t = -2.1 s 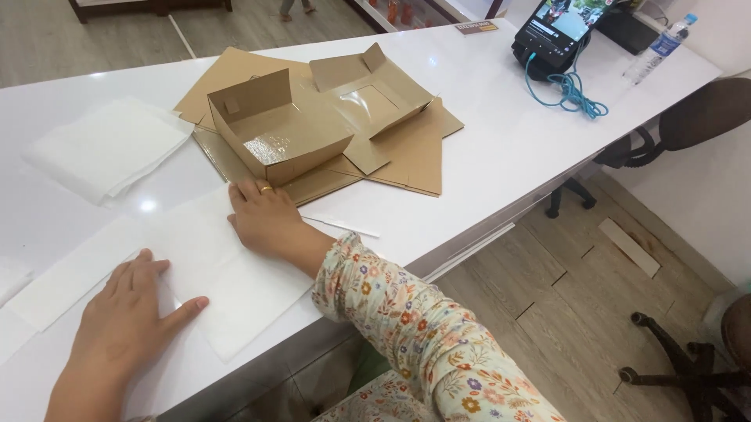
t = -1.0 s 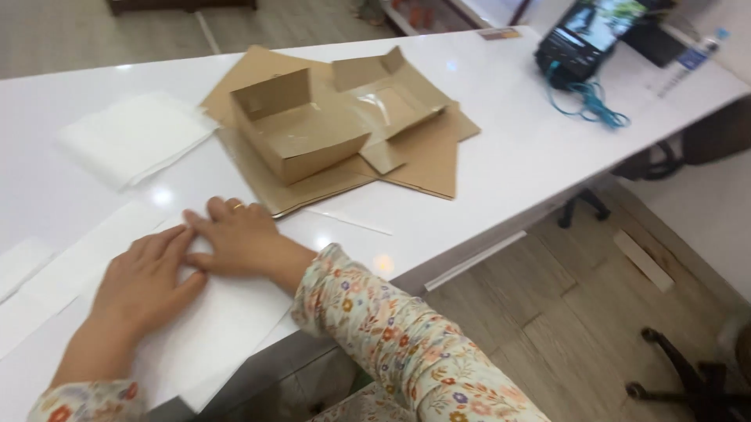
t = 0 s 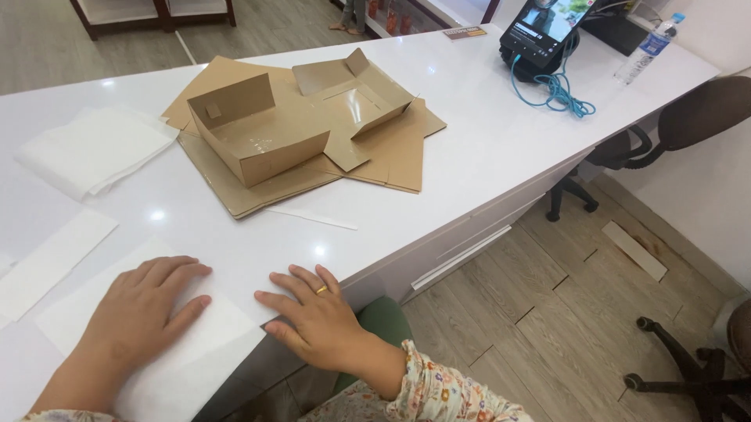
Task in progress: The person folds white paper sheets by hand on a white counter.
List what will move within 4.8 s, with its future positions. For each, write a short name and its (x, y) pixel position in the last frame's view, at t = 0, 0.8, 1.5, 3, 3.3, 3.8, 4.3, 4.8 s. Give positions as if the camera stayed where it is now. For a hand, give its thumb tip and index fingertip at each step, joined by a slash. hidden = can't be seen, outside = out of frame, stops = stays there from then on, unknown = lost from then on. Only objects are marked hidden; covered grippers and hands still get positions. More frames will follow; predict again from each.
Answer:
white paper sheet: (158, 334) (210, 376) (182, 319) (224, 307) (212, 299) (207, 328) (215, 288) (221, 300)
left hand: (203, 298)/(206, 273) (216, 320)/(206, 314) (123, 293)/(114, 291) (232, 348)/(213, 309) (226, 359)/(194, 314) (179, 378)/(201, 343) (169, 337)/(192, 318) (162, 322)/(167, 319)
right hand: (268, 328)/(259, 297) (229, 325)/(227, 298) (233, 241)/(227, 242) (311, 310)/(307, 318) (288, 296)/(303, 260) (313, 325)/(317, 273) (299, 282)/(297, 272) (276, 256)/(281, 262)

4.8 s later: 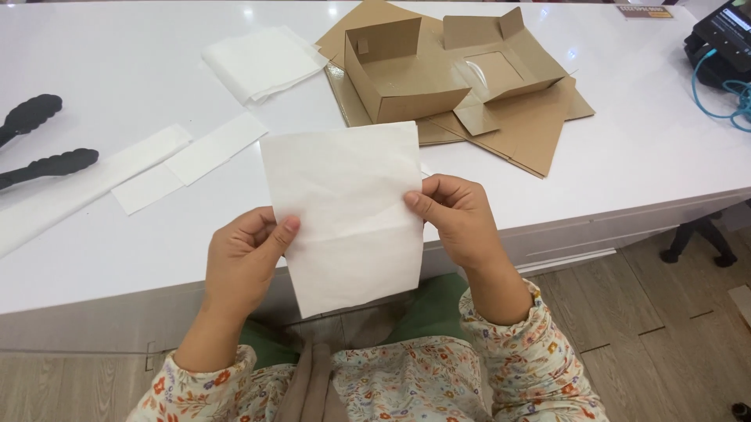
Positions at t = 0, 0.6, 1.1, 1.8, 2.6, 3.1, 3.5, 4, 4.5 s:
white paper sheet: (349, 217) (355, 246) (332, 194) (302, 205) (299, 197) (305, 192) (302, 204) (299, 193) (292, 200)
left hand: (302, 219)/(302, 219) (285, 210)/(292, 209) (307, 228)/(297, 203) (320, 215)/(298, 196) (352, 214)/(315, 178) (360, 215)/(316, 168) (343, 206)/(318, 166) (361, 209)/(330, 160) (341, 200)/(309, 159)
right hand: (405, 193)/(406, 200) (412, 198)/(407, 192) (369, 156)/(361, 144) (353, 186)/(352, 165) (358, 188)/(364, 171) (360, 190)/(376, 160) (359, 194)/(374, 159) (353, 202)/(353, 175) (351, 202)/(342, 183)

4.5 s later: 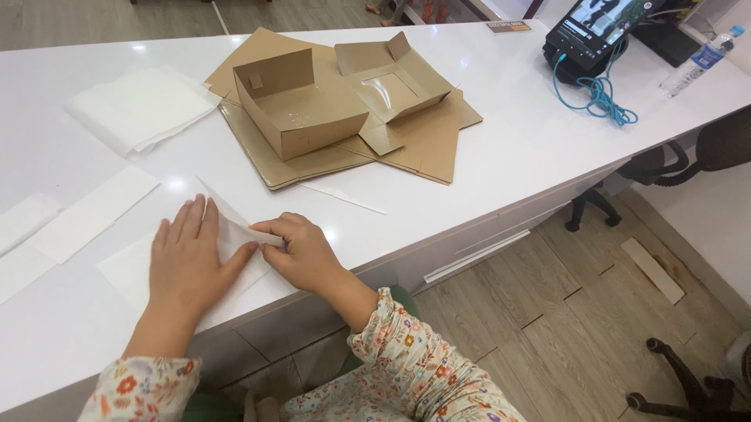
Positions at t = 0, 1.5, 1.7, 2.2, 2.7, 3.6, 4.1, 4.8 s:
white paper sheet: (199, 258) (159, 281) (153, 272) (166, 259) (181, 255) (251, 269) (285, 293) (285, 327)
left hand: (256, 246)/(214, 209) (132, 276)/(99, 254) (106, 260)/(65, 235) (192, 269)/(173, 239) (194, 274)/(166, 231) (180, 264)/(182, 255) (210, 277)/(210, 267) (169, 320)/(199, 319)
right hand: (266, 246)/(253, 229) (216, 302)/(207, 276) (215, 288)/(204, 267) (217, 289)/(199, 270) (226, 299)/(211, 236) (291, 247)/(288, 243) (341, 226)/(340, 236) (359, 245)/(349, 263)

